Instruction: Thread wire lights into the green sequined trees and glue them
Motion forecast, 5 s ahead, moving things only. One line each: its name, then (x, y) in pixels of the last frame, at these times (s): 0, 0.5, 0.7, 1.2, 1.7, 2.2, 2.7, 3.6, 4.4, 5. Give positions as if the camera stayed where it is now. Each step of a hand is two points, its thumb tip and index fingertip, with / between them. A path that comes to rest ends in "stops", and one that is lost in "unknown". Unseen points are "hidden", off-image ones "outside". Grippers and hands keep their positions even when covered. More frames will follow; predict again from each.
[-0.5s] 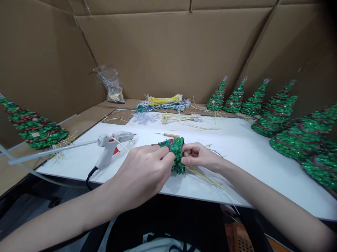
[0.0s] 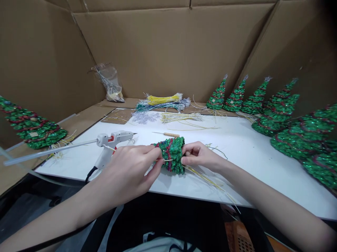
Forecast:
green sequined tree: (168, 152) (167, 149) (168, 151) (169, 147) (168, 151) (169, 150) (170, 145) (170, 146) (168, 149) (168, 150)
yellow wire light: (165, 160) (122, 152) (168, 160) (171, 159) (169, 160) (170, 159) (172, 159) (171, 159) (169, 159) (168, 161)
left hand: (161, 161)/(156, 167) (168, 160)/(162, 165) (163, 160)/(157, 166) (167, 159)/(160, 168) (164, 161)/(160, 167) (163, 160)/(162, 166) (170, 159)/(165, 165) (161, 158)/(159, 165) (157, 156)/(159, 162) (161, 164)/(159, 165)
right hand: (179, 163)/(182, 162) (180, 163)/(186, 163) (181, 163)/(186, 163) (181, 164)/(185, 163) (181, 165)/(187, 164) stops

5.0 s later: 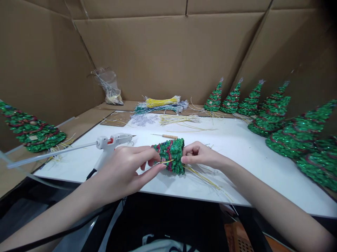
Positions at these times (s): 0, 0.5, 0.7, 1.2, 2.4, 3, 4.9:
left hand: (160, 165)/(157, 166) (161, 162)/(164, 165) (164, 162)/(168, 165) (167, 163)/(165, 166) (162, 159)/(166, 161) (164, 157)/(160, 162) (94, 174)/(86, 184)
right hand: (180, 164)/(186, 165) (180, 163)/(186, 165) (180, 164)/(186, 165) (180, 164)/(185, 165) (177, 162)/(185, 163) (180, 160)/(180, 162) (173, 163)/(182, 165)

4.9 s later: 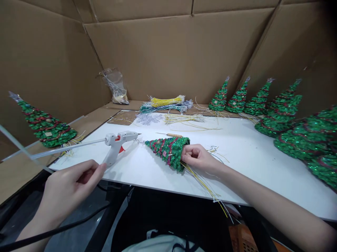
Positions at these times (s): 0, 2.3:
white hot glue gun: (117, 143) (135, 189)
left hand: (103, 168)/(96, 177) (134, 196)/(130, 200)

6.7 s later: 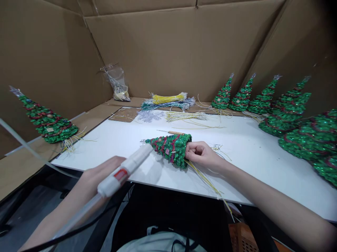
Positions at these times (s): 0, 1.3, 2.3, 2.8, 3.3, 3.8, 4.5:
white hot glue gun: (122, 175) (115, 137) stops

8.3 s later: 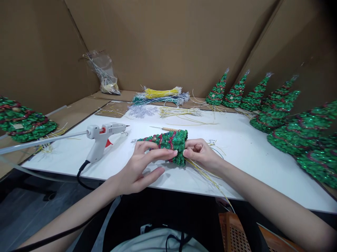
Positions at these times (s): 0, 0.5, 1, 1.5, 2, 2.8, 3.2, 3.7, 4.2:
left hand: (161, 168)/(172, 153) (160, 168)/(171, 152) (158, 168)/(172, 154) (161, 167)/(174, 156) (160, 167)/(174, 155) (159, 167)/(175, 155) (158, 167)/(173, 155) (160, 171)/(178, 161) (160, 172)/(180, 163)

